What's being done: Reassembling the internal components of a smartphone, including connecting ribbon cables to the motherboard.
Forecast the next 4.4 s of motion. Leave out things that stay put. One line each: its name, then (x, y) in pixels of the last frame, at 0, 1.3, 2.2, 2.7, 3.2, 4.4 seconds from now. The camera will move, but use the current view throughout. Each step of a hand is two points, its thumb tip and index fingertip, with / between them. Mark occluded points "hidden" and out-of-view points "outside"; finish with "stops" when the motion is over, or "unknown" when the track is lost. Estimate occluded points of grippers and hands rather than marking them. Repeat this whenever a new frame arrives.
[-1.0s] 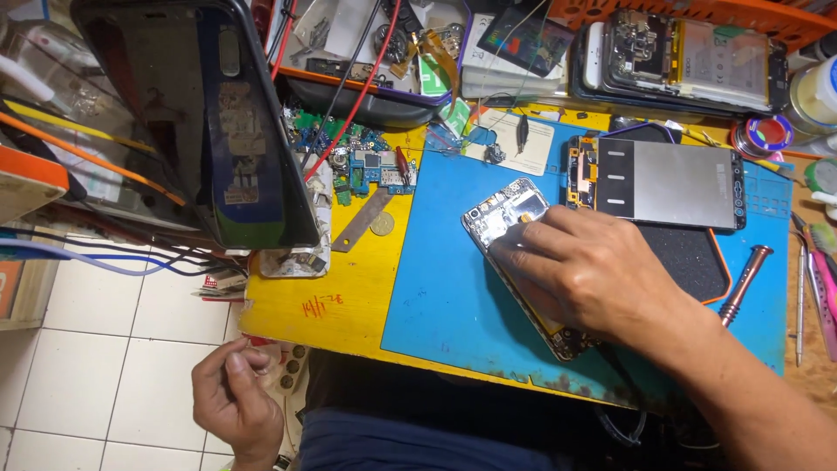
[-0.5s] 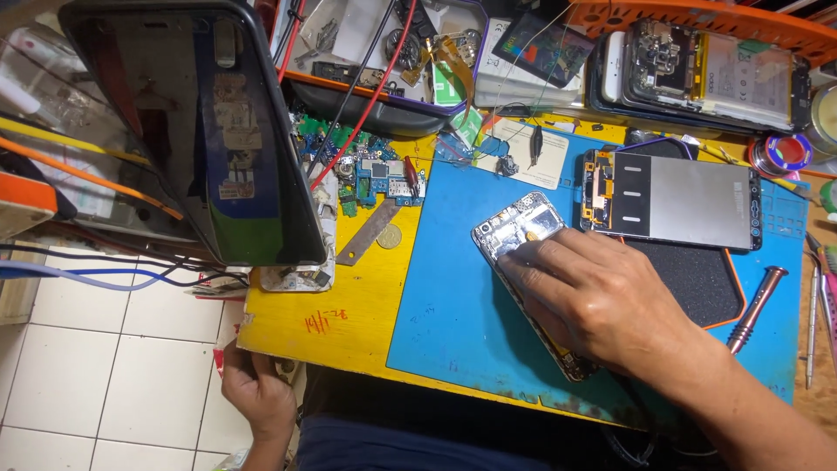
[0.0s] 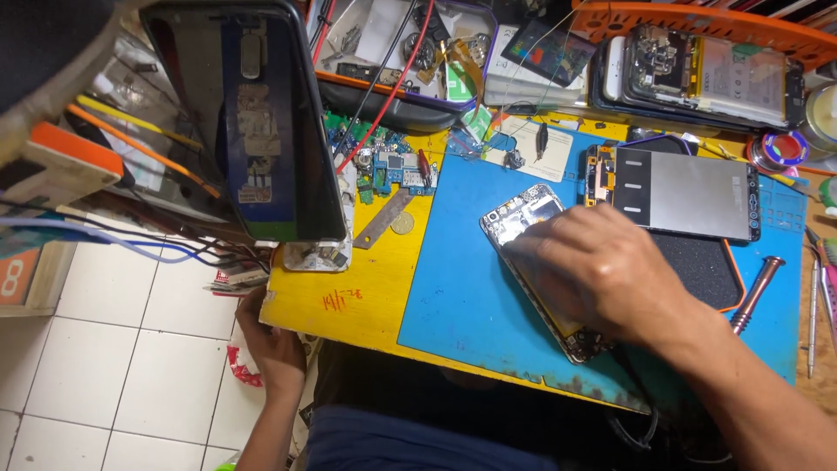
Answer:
orange flex ribbon cable: hidden (503, 278) (461, 266) stops
left hand: (292, 311)/(262, 289) (324, 316)/(321, 312) (297, 334)/(299, 352) (285, 339)/(262, 331) (297, 304)/(256, 284) (299, 340)/(298, 347)
right hand: (535, 262)/(516, 242) (562, 258)/(545, 237) (518, 306)/(500, 276) (521, 305)/(500, 274) (523, 307)/(502, 274) (515, 308)/(503, 278)

